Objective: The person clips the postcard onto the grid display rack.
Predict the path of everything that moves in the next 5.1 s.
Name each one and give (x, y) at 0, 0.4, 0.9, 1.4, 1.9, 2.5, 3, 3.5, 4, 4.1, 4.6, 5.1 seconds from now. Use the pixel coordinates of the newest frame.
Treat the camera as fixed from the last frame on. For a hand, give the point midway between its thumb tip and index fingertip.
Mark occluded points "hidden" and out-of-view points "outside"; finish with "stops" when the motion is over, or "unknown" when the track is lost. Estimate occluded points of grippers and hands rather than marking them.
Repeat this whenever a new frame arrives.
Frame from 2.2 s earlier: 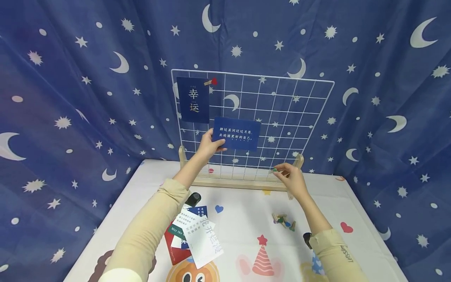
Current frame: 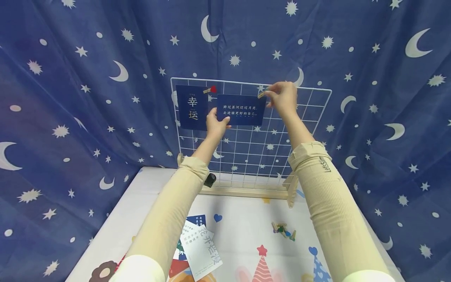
left hand: (224, 112) (224, 111) (224, 112) (221, 112) (216, 112) (208, 112) (211, 119) (206, 129) (198, 144) (196, 145) (193, 153) (191, 169)
right hand: (266, 90) (264, 90) (263, 91) (264, 91) (270, 93) (275, 101) (280, 113) (284, 128) (283, 140) (282, 142) (284, 150) (281, 168)

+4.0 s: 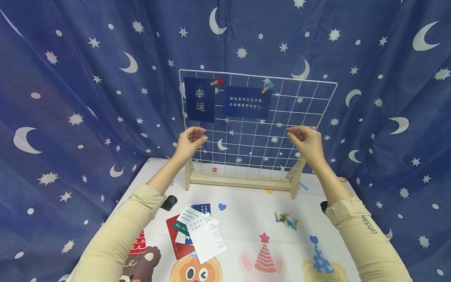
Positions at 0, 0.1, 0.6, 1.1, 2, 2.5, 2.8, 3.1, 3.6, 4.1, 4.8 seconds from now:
left hand: (205, 135) (204, 136) (201, 143) (199, 159) (196, 198) (194, 212) (197, 214) (197, 213) (196, 222) stops
right hand: (288, 132) (287, 134) (288, 142) (285, 160) (289, 197) (299, 212) (303, 215) (302, 217) (300, 217) (294, 216) (282, 212)

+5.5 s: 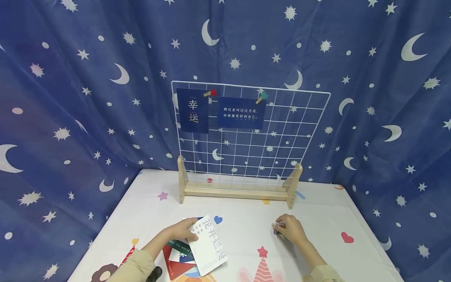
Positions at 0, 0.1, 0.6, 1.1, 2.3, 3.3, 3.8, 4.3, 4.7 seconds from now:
white postcard with lavender characters: (206, 245) (206, 246) (206, 243) (209, 229) (209, 208) (203, 210) (205, 205) (206, 208) (211, 204)
wooden clip with purple decoration: (275, 229) (275, 229) (274, 229) (273, 228) (274, 222) (278, 211) (284, 212) (283, 209) (280, 211)
left hand: (199, 232) (199, 232) (198, 231) (199, 220) (203, 201) (198, 197) (200, 196) (198, 199) (202, 197)
right hand: (275, 224) (275, 225) (273, 226) (274, 226) (275, 224) (277, 206) (283, 208) stops

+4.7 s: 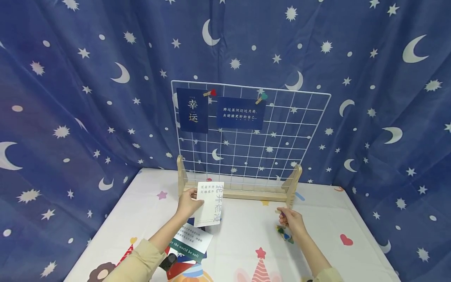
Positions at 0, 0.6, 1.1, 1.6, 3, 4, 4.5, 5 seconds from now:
white postcard with lavender characters: (209, 204) (218, 193) (223, 184) (228, 177) (262, 154) (280, 129) (288, 120) (292, 117)
wooden clip with purple decoration: (279, 211) (279, 213) (277, 208) (275, 203) (297, 166) (317, 123) (321, 107) (317, 100)
left hand: (200, 197) (207, 186) (212, 178) (218, 174) (249, 149) (265, 123) (273, 115) (278, 111)
right hand: (280, 209) (279, 213) (277, 209) (277, 202) (300, 166) (321, 121) (324, 105) (322, 97)

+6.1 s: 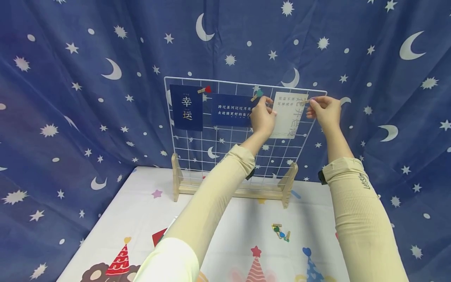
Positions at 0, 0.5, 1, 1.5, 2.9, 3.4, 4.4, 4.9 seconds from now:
left hand: (272, 106) (271, 107) (269, 109) (269, 109) (247, 127) (241, 140) (219, 157) (210, 174)
right hand: (310, 100) (311, 100) (313, 100) (314, 103) (308, 125) (306, 138) (299, 165) (293, 180)

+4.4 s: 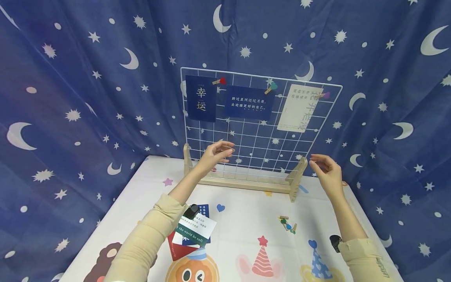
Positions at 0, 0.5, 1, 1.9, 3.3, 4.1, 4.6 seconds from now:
left hand: (231, 149) (223, 165) (211, 179) (190, 205) (185, 217) (182, 217) (181, 216)
right hand: (310, 159) (304, 174) (302, 189) (301, 210) (296, 215) stops

